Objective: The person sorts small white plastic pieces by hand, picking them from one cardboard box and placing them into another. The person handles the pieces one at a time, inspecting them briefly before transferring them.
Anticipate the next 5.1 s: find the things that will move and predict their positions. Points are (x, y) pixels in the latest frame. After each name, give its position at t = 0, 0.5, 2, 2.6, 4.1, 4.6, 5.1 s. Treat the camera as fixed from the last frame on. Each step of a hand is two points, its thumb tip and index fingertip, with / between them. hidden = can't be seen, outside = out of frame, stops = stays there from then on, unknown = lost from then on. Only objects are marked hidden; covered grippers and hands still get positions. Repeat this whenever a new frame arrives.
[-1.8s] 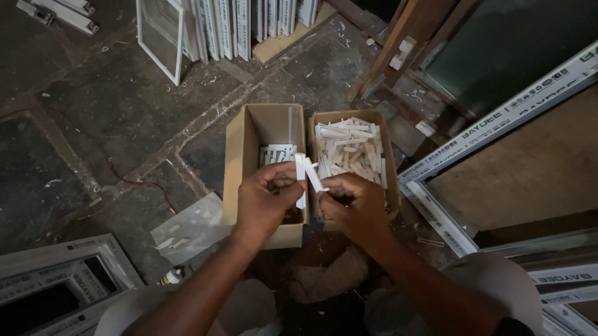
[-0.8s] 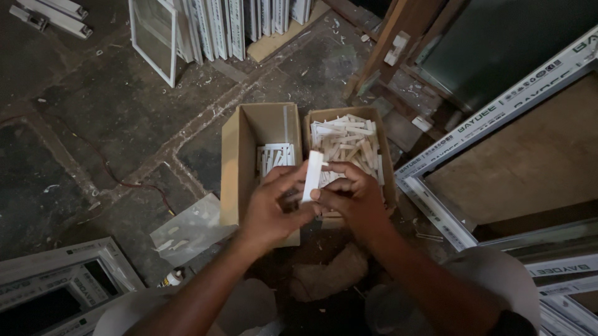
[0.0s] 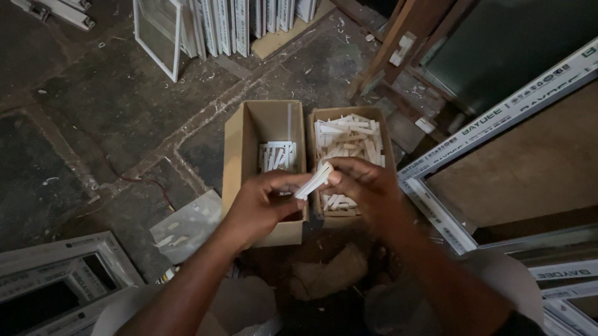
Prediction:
white slotted plastic piece: (313, 182) (317, 183) (317, 166) (318, 169) (318, 169) (261, 165) hidden
white plastic piece with pegs: (316, 178) (320, 180) (319, 164) (319, 167) (319, 168) (261, 164) hidden
left hand: (301, 205)/(311, 178) (310, 197)/(320, 172) (296, 182)/(297, 163) (294, 178)/(294, 166) (292, 178)/(292, 169) (263, 178)/(254, 172) (260, 168)/(246, 160)
right hand: (336, 177)/(328, 166) (333, 180)/(331, 167) (352, 165)/(341, 153) (346, 169)/(343, 158) (346, 164)/(339, 161) (394, 142)/(389, 144) (340, 200)/(343, 195)

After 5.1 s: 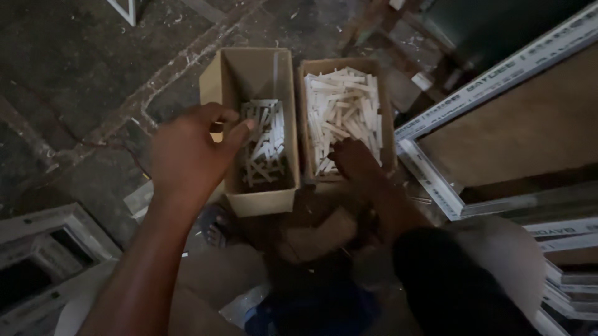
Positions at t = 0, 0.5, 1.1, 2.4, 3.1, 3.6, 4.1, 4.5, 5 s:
white slotted plastic piece: hidden hidden hidden hidden (334, 130) (319, 125) (321, 144) (293, 134) (303, 147)
white plastic piece with pegs: hidden hidden hidden (391, 101) (314, 132) (328, 135) (334, 148) (363, 116) (326, 139)
left hand: (250, 126)/(231, 116) (263, 128)/(247, 118) (266, 135)/(251, 122) (322, 151)/(320, 131) (319, 148)/(319, 134) (321, 161)/(324, 148) (310, 141)/(320, 137) (279, 120)/(281, 104) (300, 135)/(296, 109)
right hand: (333, 161)/(336, 156) (339, 168)/(332, 156) (367, 122)/(378, 113) (369, 111)/(371, 123) (345, 129)/(339, 120) (323, 142)/(306, 134) (337, 137)/(318, 152) (366, 118)/(337, 116) (326, 145)/(319, 139)

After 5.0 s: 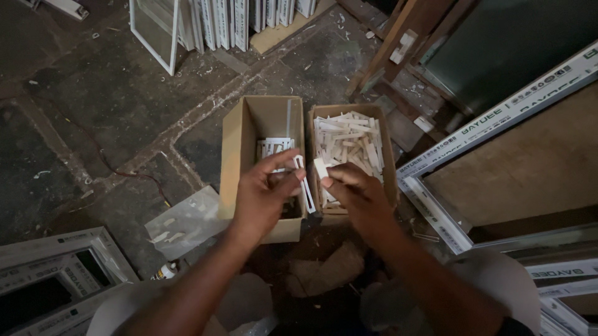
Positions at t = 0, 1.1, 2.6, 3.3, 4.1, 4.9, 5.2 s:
white slotted plastic piece: (305, 184) (315, 194) (330, 173) (326, 180) (322, 203) (324, 193) (315, 184)
white plastic piece with pegs: (324, 177) (320, 185) (332, 171) (329, 177) (324, 199) (323, 190) (316, 184)
left hand: (302, 174)/(299, 151) (316, 185)/(314, 156) (316, 198)/(315, 181) (313, 204)/(308, 199) (319, 225)/(314, 215) (304, 191)/(307, 167) (308, 191)/(313, 174)
right hand: (325, 182)/(319, 177) (318, 192)/(319, 184) (354, 159)/(347, 153) (331, 182)/(332, 165) (329, 201)/(328, 182) (322, 194)/(315, 166) (316, 197)/(318, 177)

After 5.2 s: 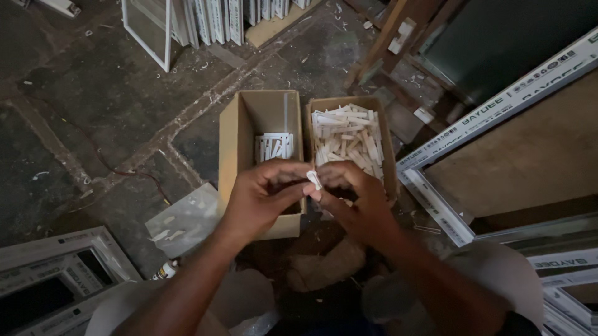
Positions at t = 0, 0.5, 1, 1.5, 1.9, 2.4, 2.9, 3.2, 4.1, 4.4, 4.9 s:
white slotted plastic piece: (314, 180) (311, 179) (300, 162) (309, 162) (311, 162) (312, 161) (259, 164) hidden hidden hidden hidden
white plastic piece with pegs: (315, 180) (313, 181) (302, 161) (310, 163) (311, 163) (312, 162) (260, 164) hidden hidden hidden hidden
left hand: (307, 187)/(311, 170) (304, 183)/(304, 173) (273, 157)/(271, 137) (281, 164)/(285, 148) (283, 166)/(288, 151) (284, 165)/(288, 151) (258, 176)/(253, 166) (265, 178)/(256, 160) (269, 175)/(257, 160) (264, 167)/(266, 160) (272, 173)/(269, 172)
right hand: (316, 193)/(317, 173) (319, 194)/(323, 184) (337, 181)/(324, 169) (339, 174)/(332, 162) (340, 173)/(333, 160) (337, 171)/(336, 151) (412, 131)/(411, 125) (418, 126)/(415, 125) (366, 189)/(372, 181) (348, 184)/(357, 174) (348, 177)/(363, 178)

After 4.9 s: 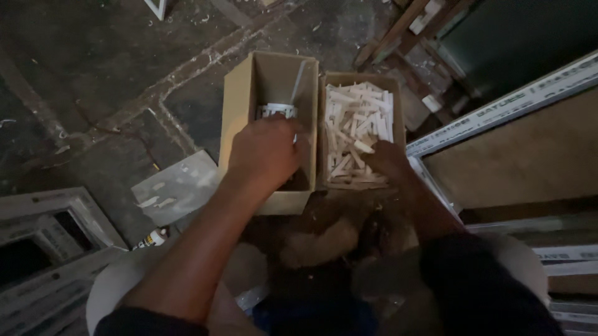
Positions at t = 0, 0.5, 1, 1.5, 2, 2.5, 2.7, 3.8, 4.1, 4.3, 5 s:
white slotted plastic piece: hidden (373, 156) (373, 146) (337, 126) (320, 126) (336, 139) (335, 137) (350, 151) (354, 150) (351, 150) (330, 135)
white plastic piece with pegs: (364, 147) (343, 143) (349, 153) (331, 153) (387, 132) (382, 138) (372, 143) (355, 138) (354, 139) (350, 147) (331, 135)
left hand: (300, 140)/(294, 140) (343, 133)/(342, 132) (355, 143)/(345, 109) (337, 130)/(338, 122) (325, 136)/(320, 112) (338, 150)/(334, 132) (338, 148)/(332, 135) (346, 153)/(344, 139) (355, 151)/(351, 134) (355, 151)/(356, 133) (322, 126)/(324, 115)
right hand: (360, 155)/(373, 157) (351, 162)/(349, 165) (350, 153)/(336, 154) (337, 172)/(333, 161) (388, 141)/(389, 133) (381, 145)/(384, 139) (372, 151)/(373, 146) (356, 158)/(360, 132) (356, 158)/(357, 137) (352, 163)/(348, 147) (352, 163)/(338, 158)

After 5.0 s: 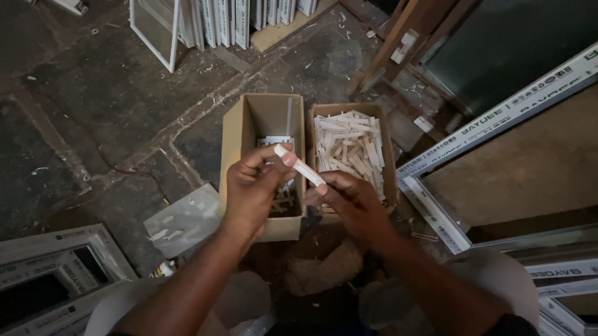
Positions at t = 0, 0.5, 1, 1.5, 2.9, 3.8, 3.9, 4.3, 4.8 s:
white slotted plastic piece: (300, 166) (309, 158) (314, 157) (319, 159) (279, 175) hidden hidden hidden hidden
white plastic piece with pegs: (301, 166) (309, 160) (314, 159) (319, 160) (279, 175) hidden hidden hidden hidden
small white plastic strip: hidden hidden hidden hidden hidden hidden hidden (356, 187) (360, 172)
left hand: (289, 159)/(291, 149) (290, 158)/(293, 141) (292, 161)/(294, 140) (296, 169)/(298, 152) (274, 182)/(267, 176) (269, 170)/(256, 156) (272, 170)/(259, 156) (270, 168)/(261, 158) (273, 171)/(262, 162)
right hand: (323, 191)/(312, 186) (331, 176)/(322, 166) (338, 174)/(334, 158) (348, 168)/(343, 158) (358, 158)/(355, 147) (356, 202)/(354, 195) (355, 195)/(358, 191) (354, 174)/(347, 176) (353, 176)/(363, 172)

